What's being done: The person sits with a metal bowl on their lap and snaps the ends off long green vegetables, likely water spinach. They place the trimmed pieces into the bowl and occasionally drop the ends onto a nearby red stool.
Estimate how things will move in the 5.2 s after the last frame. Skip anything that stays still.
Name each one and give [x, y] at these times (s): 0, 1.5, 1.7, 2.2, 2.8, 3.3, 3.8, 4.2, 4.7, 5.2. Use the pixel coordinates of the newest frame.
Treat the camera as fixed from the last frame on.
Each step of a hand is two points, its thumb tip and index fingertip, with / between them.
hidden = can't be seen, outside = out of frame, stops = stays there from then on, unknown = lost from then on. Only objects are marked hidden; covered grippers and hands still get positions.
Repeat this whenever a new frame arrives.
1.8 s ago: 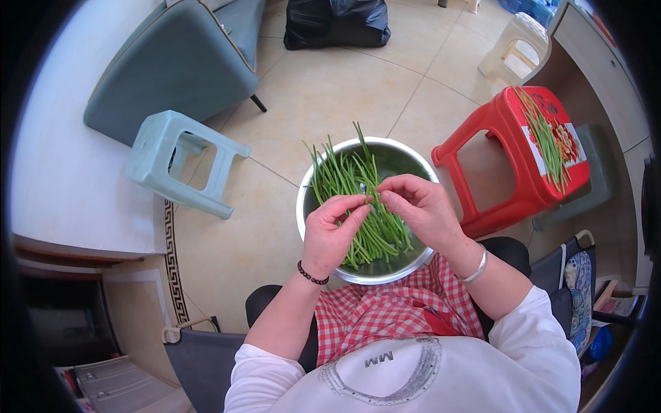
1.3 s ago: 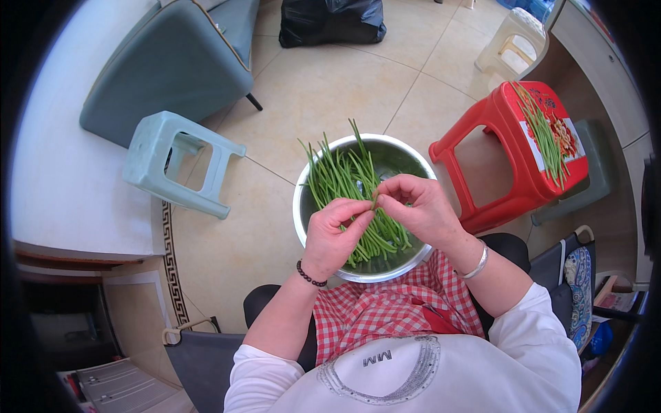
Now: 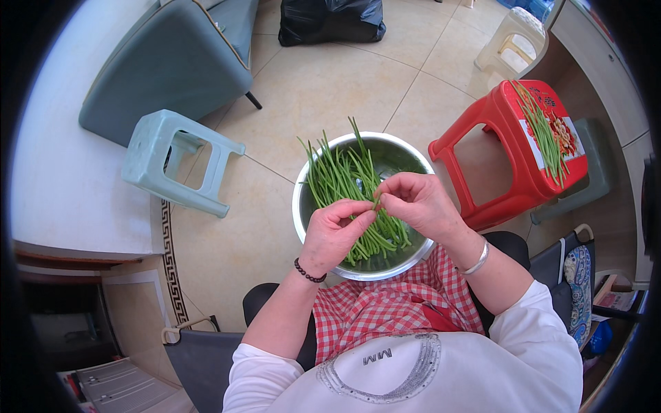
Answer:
long green vegetable stalk: [376, 205] [331, 188] [330, 184] [325, 186] [320, 183] [312, 174] [315, 171] [317, 174] [314, 171] [334, 175]
left hand: [371, 218]/[374, 210] [300, 178]/[307, 171] [332, 187]/[338, 177] [316, 182]/[323, 172] [340, 190]/[337, 171] [335, 191]/[333, 167] [347, 197]/[344, 175] [340, 193]/[340, 171] [343, 193]/[340, 170] [360, 204]/[360, 181]
right hand: [382, 197]/[379, 197] [375, 213]/[372, 213] [376, 211]/[374, 211] [386, 189]/[387, 202] [376, 210]/[373, 205] [379, 212]/[376, 205] [378, 218]/[379, 214] [382, 207]/[385, 200] [376, 215]/[376, 210] [384, 212]/[387, 212]

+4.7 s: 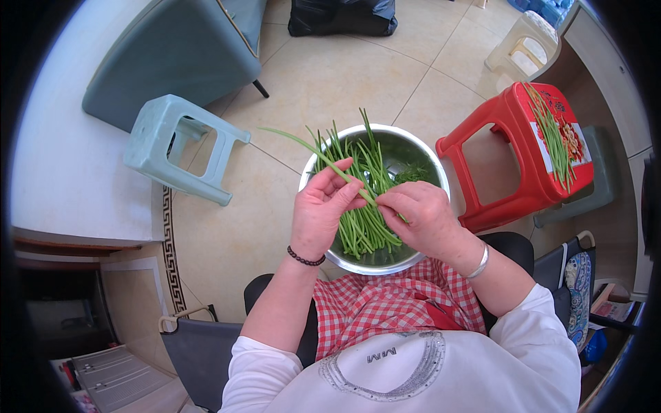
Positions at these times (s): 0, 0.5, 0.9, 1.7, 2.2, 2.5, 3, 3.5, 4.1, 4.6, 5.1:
long green vegetable stalk: [325, 160] [345, 165] [355, 161] [355, 189] [376, 187] [377, 190] [378, 194] [378, 194] [380, 194] [349, 180] [281, 162]
left hand: [354, 184]/[351, 161] [371, 196]/[371, 173] [378, 209]/[384, 188] [344, 181]/[353, 170] [367, 197]/[368, 185] [364, 196]/[368, 186] [364, 202]/[372, 191] [364, 201]/[371, 190] [370, 202]/[374, 194] [345, 181]/[350, 173] [231, 164]/[234, 149]
right hand: [386, 208]/[387, 203] [394, 206]/[398, 205] [407, 173]/[402, 174] [378, 213]/[376, 206] [393, 190]/[387, 185] [390, 194]/[385, 191] [391, 194]/[384, 196] [395, 199]/[391, 192] [392, 199]/[391, 194] [413, 183]/[414, 182] [440, 182]/[441, 180]

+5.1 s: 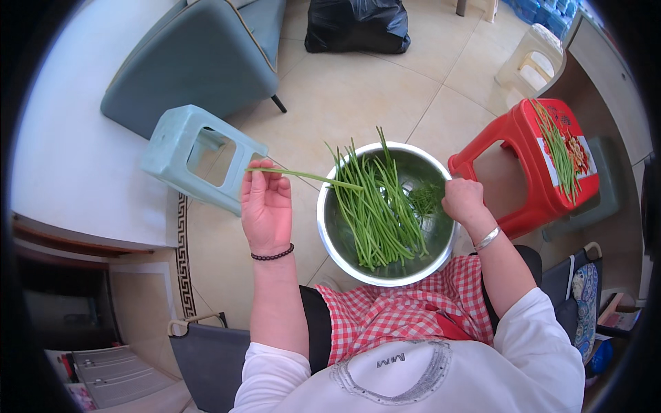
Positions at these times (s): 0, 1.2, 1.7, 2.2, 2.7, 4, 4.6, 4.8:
long green vegetable stalk: [305, 176] [355, 183] [365, 193] [351, 186] [331, 186] [386, 203] [332, 178] [330, 186]
left hand: [257, 175]/[260, 162] [382, 216]/[394, 199] [388, 216]/[394, 200] [318, 181]/[323, 167] [275, 175]/[280, 164] [376, 203]/[380, 193] [277, 175]/[282, 169] [277, 174]/[282, 169]
right hand: [452, 197]/[453, 196] [402, 210]/[397, 213] [403, 209]/[400, 210] [420, 196]/[419, 198] [436, 186]/[438, 184] [405, 198]/[401, 199] [402, 221]/[400, 226] [414, 198]/[421, 192]

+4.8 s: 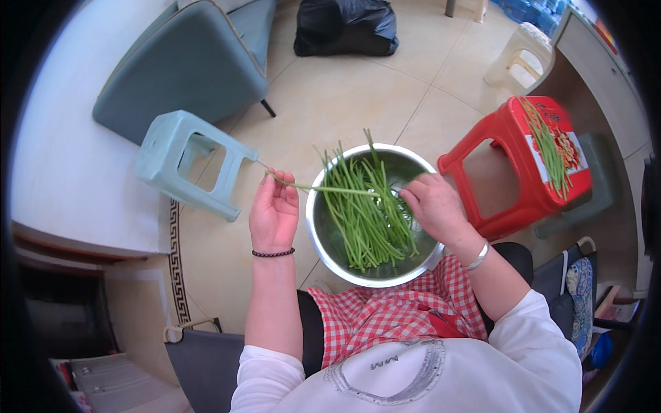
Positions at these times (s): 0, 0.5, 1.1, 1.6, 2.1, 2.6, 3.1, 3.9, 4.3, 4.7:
long green vegetable stalk: [318, 189] [424, 143] [543, 143] hidden hidden hidden hidden hidden hidden hidden
left hand: [265, 179]/[270, 173] [279, 172]/[285, 164] [393, 213]/[395, 212] [355, 196]/[359, 195] [351, 198]/[352, 196] [372, 214]/[368, 201] [374, 227]/[369, 223] [375, 183]/[379, 198] [408, 225]/[408, 211] [336, 221]/[336, 217]
right hand: [402, 198]/[409, 192] [458, 171]/[455, 170] [561, 163]/[564, 166] [424, 169]/[416, 166] [386, 205]/[391, 200] [400, 181]/[403, 186] [398, 218]/[401, 213] [427, 165]/[431, 174] [431, 187]/[434, 183] [405, 202]/[414, 200]

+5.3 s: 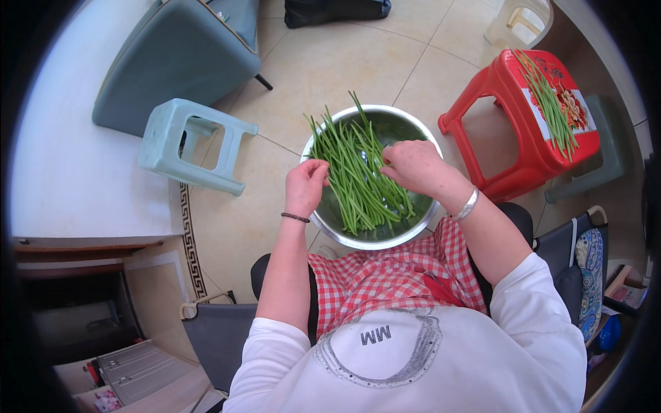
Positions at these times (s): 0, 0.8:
left hand: [327, 167]/[329, 167] [365, 188]/[363, 180]
right hand: [388, 168]/[397, 164] [419, 114]/[412, 111]

